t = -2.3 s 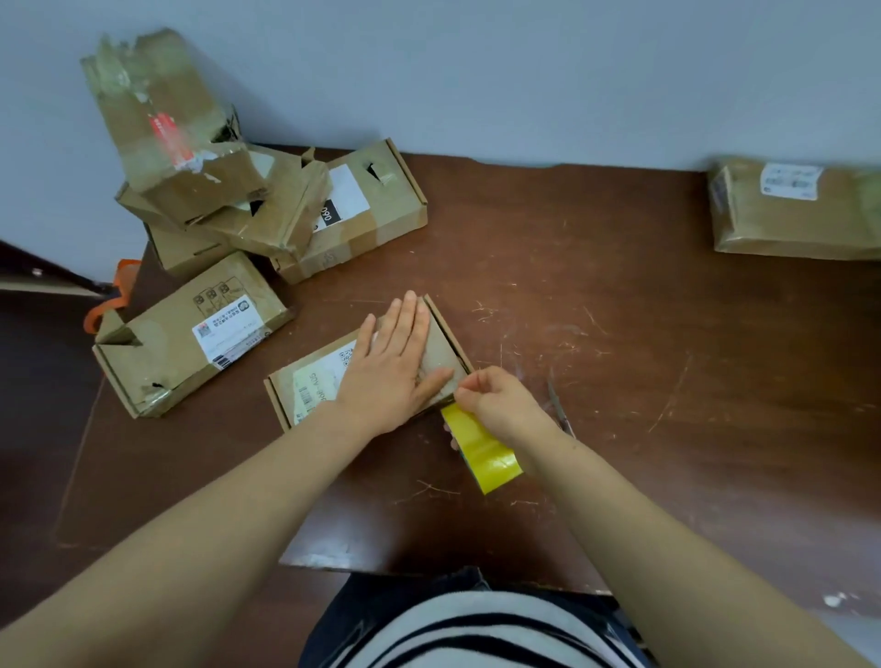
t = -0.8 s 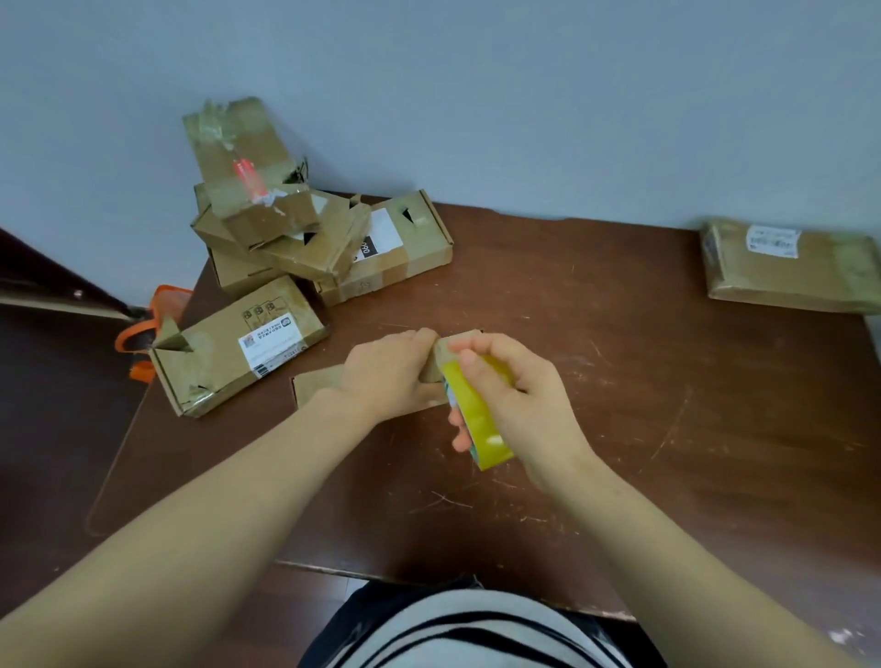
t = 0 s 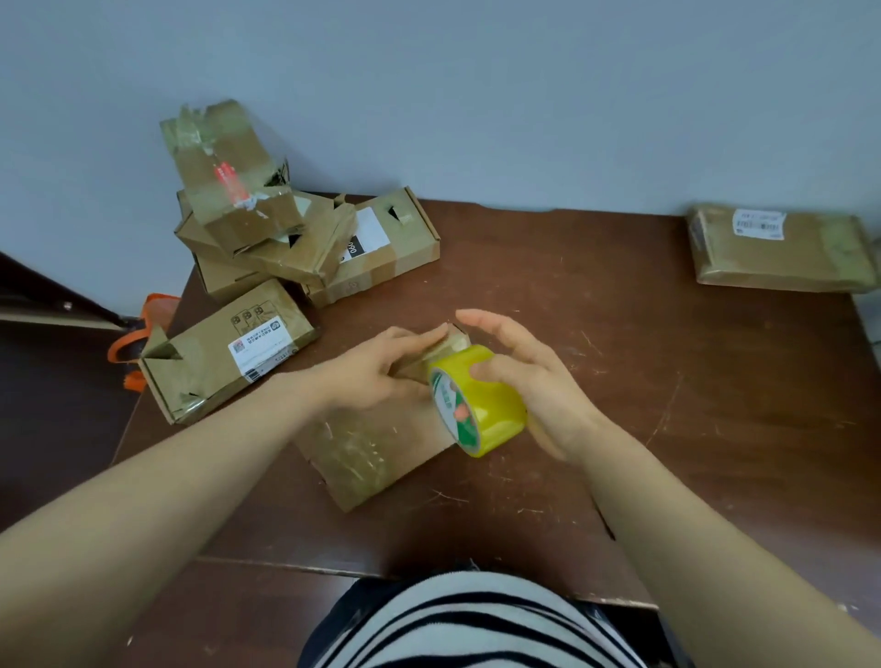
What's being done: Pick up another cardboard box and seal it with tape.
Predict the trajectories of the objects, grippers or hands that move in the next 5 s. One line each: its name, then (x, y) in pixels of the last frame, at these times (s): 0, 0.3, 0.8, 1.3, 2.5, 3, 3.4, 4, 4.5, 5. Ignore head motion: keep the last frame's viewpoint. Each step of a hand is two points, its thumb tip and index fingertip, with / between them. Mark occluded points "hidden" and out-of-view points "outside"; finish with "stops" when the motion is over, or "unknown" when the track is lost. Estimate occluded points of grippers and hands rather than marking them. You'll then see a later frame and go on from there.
flat taped cardboard box: (385, 424) (405, 421) (407, 412) (405, 411) (406, 388) stops
yellow tape roll: (478, 401) (447, 365) (521, 510) (520, 498) (503, 484) (502, 479) (491, 483) (485, 483) stops
silver utility knife: (570, 442) (570, 442) (570, 442) (570, 442) (570, 442) (583, 432) (594, 423) (542, 413) (525, 420) (540, 425)
left hand: (427, 390)/(445, 321) (444, 442)/(400, 342) (447, 458)/(410, 354) (465, 384)/(425, 324) (475, 422)/(463, 386) (489, 440)/(487, 439) (468, 440)/(476, 447) (467, 441)/(480, 450) (470, 440)/(478, 449) (464, 439)/(468, 445)
right hand: (465, 376)/(450, 324) (425, 325)/(426, 307) (492, 458)/(478, 453) (483, 438)/(477, 459) (491, 465)/(493, 428) (564, 425)/(559, 410) (585, 425)/(588, 422) (528, 403)/(532, 410) (541, 412)/(526, 413) (540, 422)/(540, 422)

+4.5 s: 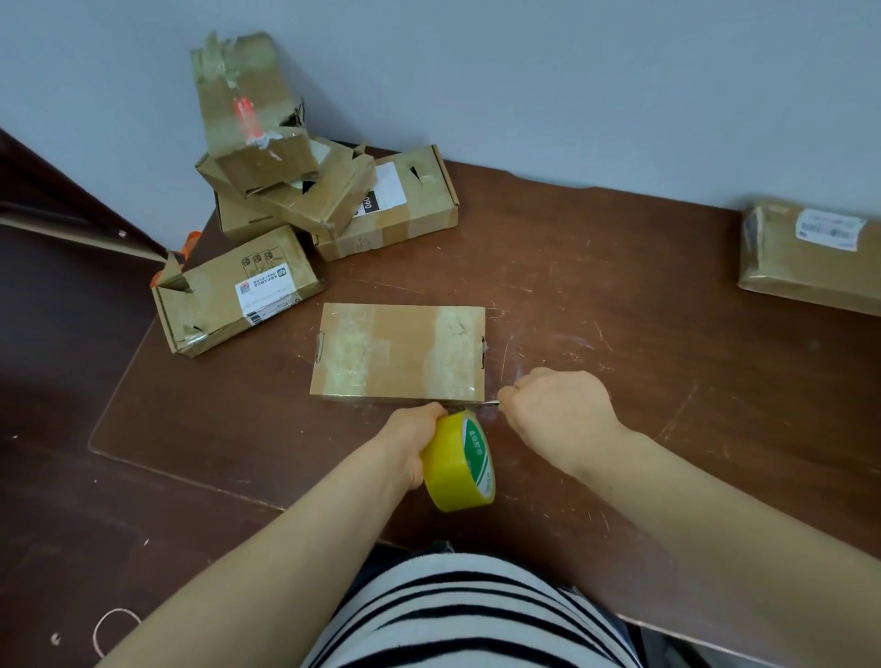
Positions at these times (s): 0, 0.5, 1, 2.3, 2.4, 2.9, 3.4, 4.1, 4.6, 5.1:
flat taped cardboard box: (399, 353) (399, 353) (399, 353) (399, 350) (398, 351) (397, 352) (399, 354) (432, 330) stops
yellow tape roll: (458, 460) (456, 459) (457, 460) (417, 462) (418, 464) (413, 455) (384, 447) (383, 407) (377, 420) (402, 417)
silver utility knife: (501, 402) (520, 411) (585, 408) stops
left hand: (453, 414)/(459, 424) (447, 413)/(451, 419) (454, 411)/(461, 416) (417, 412)/(420, 419) (418, 412)/(421, 419) (410, 401)/(416, 412) (384, 394)/(386, 409) (372, 361)/(389, 375) (358, 295)/(357, 302) (366, 275)/(368, 288)
right hand: (526, 398)/(512, 397) (526, 408)/(528, 408) (460, 367)/(428, 334) (449, 401)/(425, 349) (471, 405)/(423, 347) (425, 324)/(438, 282) (404, 396)/(432, 342) (358, 450)/(399, 449) (369, 375)/(371, 408) (405, 371)/(412, 404)

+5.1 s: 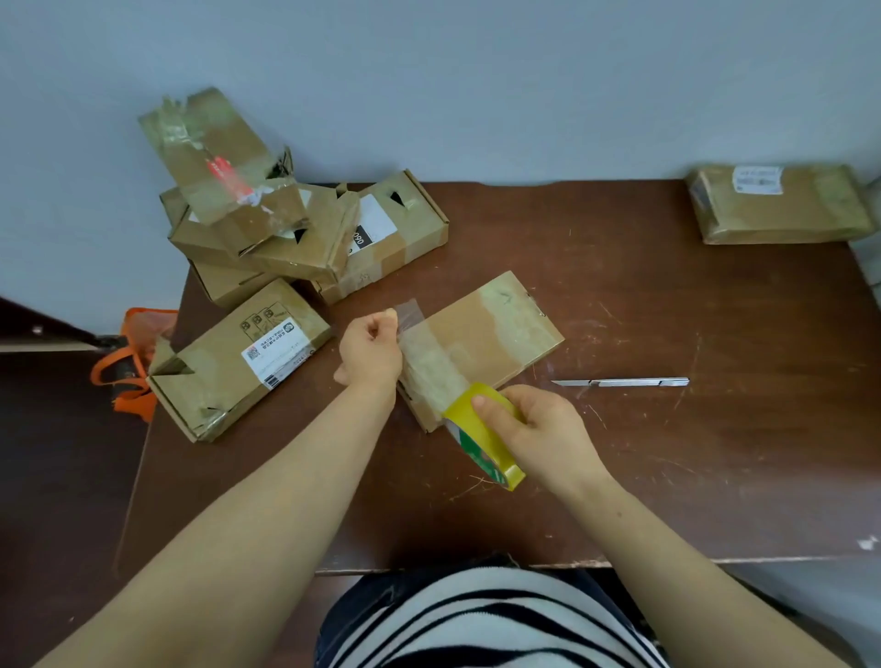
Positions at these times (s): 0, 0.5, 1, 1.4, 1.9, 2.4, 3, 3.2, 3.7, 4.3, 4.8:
flat taped cardboard box: (476, 348) (476, 348) (476, 348) (476, 348) (476, 348) (473, 356) (455, 321) (452, 317) (455, 308) (464, 345) (477, 345)
yellow tape roll: (485, 437) (482, 437) (478, 443) (475, 444) (475, 448) (481, 457) (477, 422) (464, 420) (446, 396) (427, 378) (423, 369)
left hand: (388, 309)/(396, 321) (385, 320)/(391, 330) (397, 326)/(371, 336) (426, 327)/(417, 311) (460, 379)/(448, 340) (449, 456)/(434, 383) (436, 382)/(408, 338) (430, 378)/(399, 331) (428, 318)/(408, 264) (407, 399)/(347, 351) (452, 431)/(367, 340)
right hand: (476, 391)/(487, 422) (467, 393)/(488, 424) (462, 400)/(478, 418) (457, 402)/(474, 429) (453, 409)/(475, 434) (451, 415)/(469, 446) (451, 375)/(460, 415) (446, 384)/(456, 414) (425, 370)/(431, 391) (407, 362)/(406, 381) (415, 360)/(423, 379)

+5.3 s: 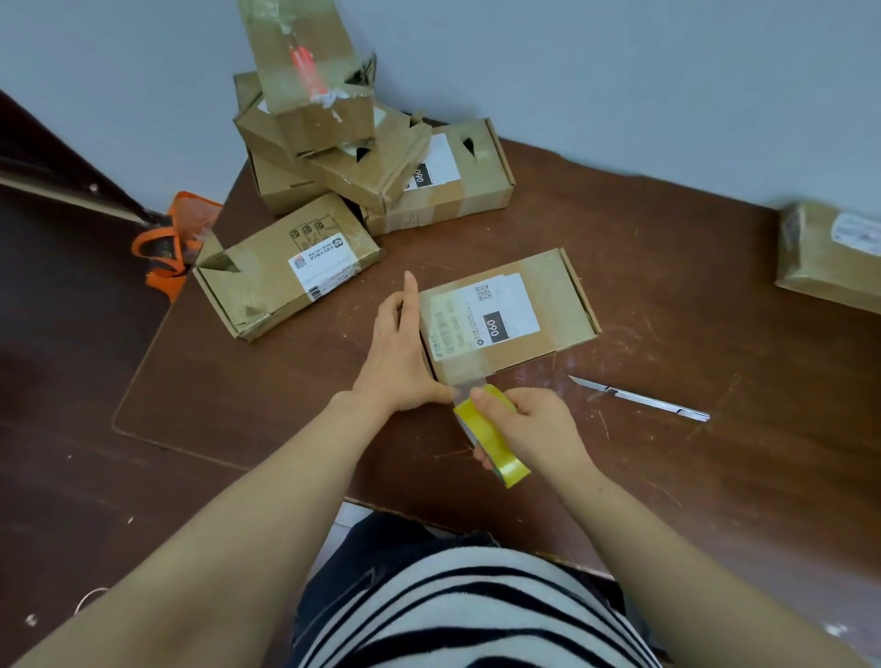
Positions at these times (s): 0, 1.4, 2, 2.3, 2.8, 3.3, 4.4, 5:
flat taped cardboard box: (508, 317) (506, 317) (509, 325) (526, 325) (494, 308) (503, 302) (508, 325) (510, 327)
yellow tape roll: (493, 437) (490, 435) (493, 438) (487, 387) (474, 412) (469, 409) (446, 332) (515, 454)
left hand: (472, 394)/(406, 274) (496, 332)/(466, 276) (427, 400)/(454, 320) (462, 389)/(455, 339) (446, 374)/(434, 301) (504, 331)/(484, 263) (481, 413)/(402, 308) (467, 404)/(399, 294)
right hand: (472, 388)/(482, 428) (454, 406)/(465, 424) (482, 426)/(473, 427) (475, 353)/(463, 377) (462, 375)/(459, 403) (456, 374)/(449, 393) (424, 284)/(422, 330) (500, 412)/(495, 448)

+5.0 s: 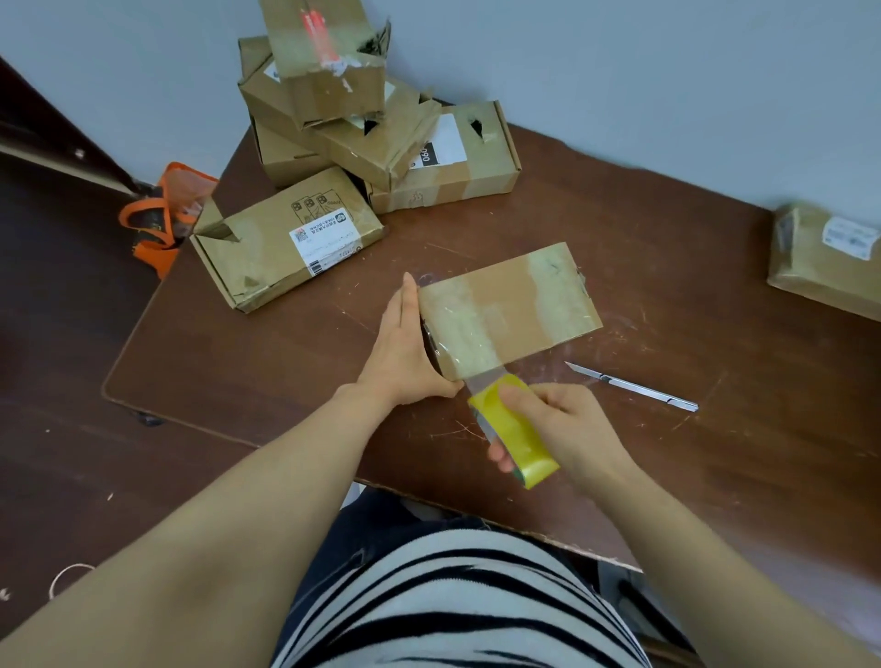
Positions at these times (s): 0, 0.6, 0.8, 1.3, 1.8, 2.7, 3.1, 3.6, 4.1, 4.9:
yellow tape roll: (513, 431) (516, 457) (514, 457) (513, 435) (508, 427) stops
silver utility knife: (632, 387) (632, 387) (632, 387) (632, 387) (632, 387) (632, 377) (589, 340) (558, 340) (583, 353) hidden
left hand: (465, 384)/(401, 272) (449, 367)/(403, 259) (515, 299)/(460, 248) (526, 309)/(475, 255) (458, 331)/(437, 327) (481, 370)/(504, 387) (481, 376)/(497, 382) (479, 374)/(498, 382) (479, 378)/(484, 379) (481, 374)/(499, 383)
right hand: (501, 389)/(494, 425) (487, 397)/(491, 441) (485, 396)/(489, 441) (483, 399)/(491, 426) (503, 408)/(502, 400) (609, 355)/(602, 386) (523, 331)/(526, 338) (548, 342)/(517, 338) (558, 349)/(537, 339) (465, 341)/(448, 293)

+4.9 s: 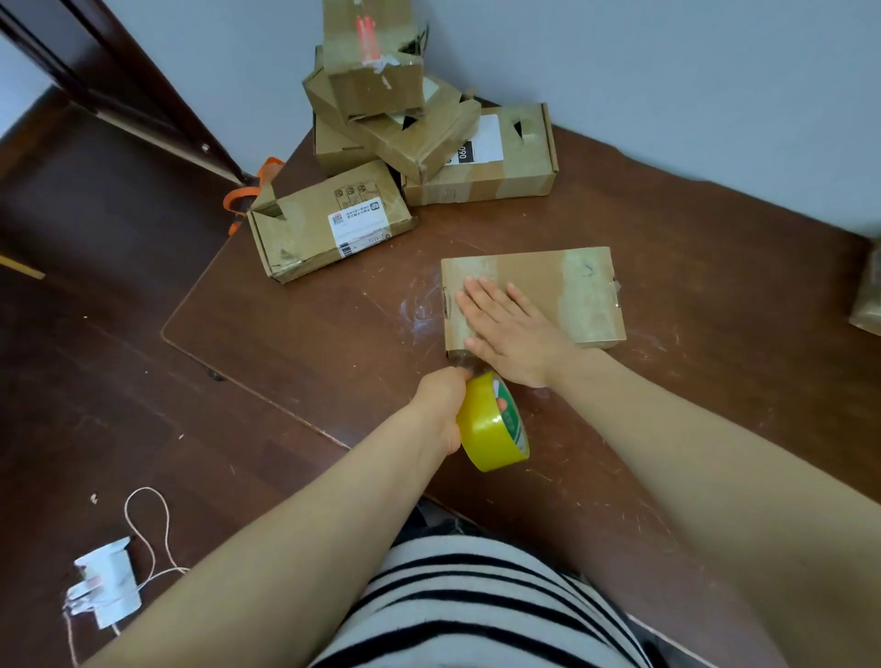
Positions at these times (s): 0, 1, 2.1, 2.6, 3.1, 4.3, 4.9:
yellow tape roll: (493, 421) (442, 426) (444, 397) (464, 381) (484, 365) (502, 365) (488, 369)
left hand: (478, 368)/(494, 380) (425, 373)/(443, 386) (429, 347)/(430, 350) (464, 358)/(457, 316) (469, 299)/(468, 320) (501, 335)/(491, 311) (471, 315)/(478, 330)
right hand: (468, 334)/(460, 285) (490, 346)/(463, 285) (456, 340)/(453, 344) (479, 332)/(476, 332) (500, 317)/(499, 309) (513, 321)/(511, 317) (536, 337)/(556, 324)

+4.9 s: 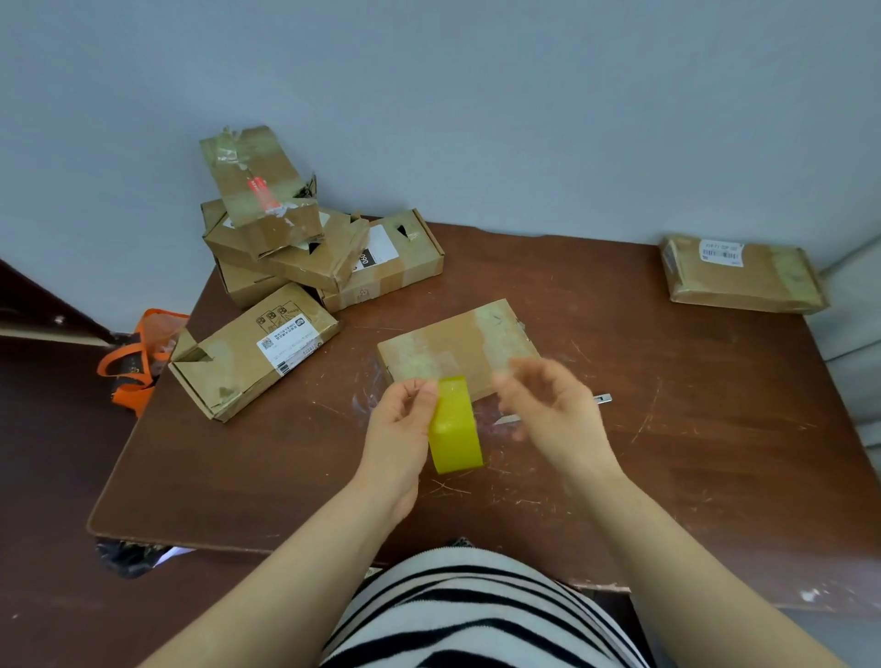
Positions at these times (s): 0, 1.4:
yellow tape roll: (454, 424) (515, 482)
left hand: (432, 380)/(442, 389) (464, 405)/(429, 355)
right hand: (491, 377)/(499, 363) (489, 341)/(498, 310)

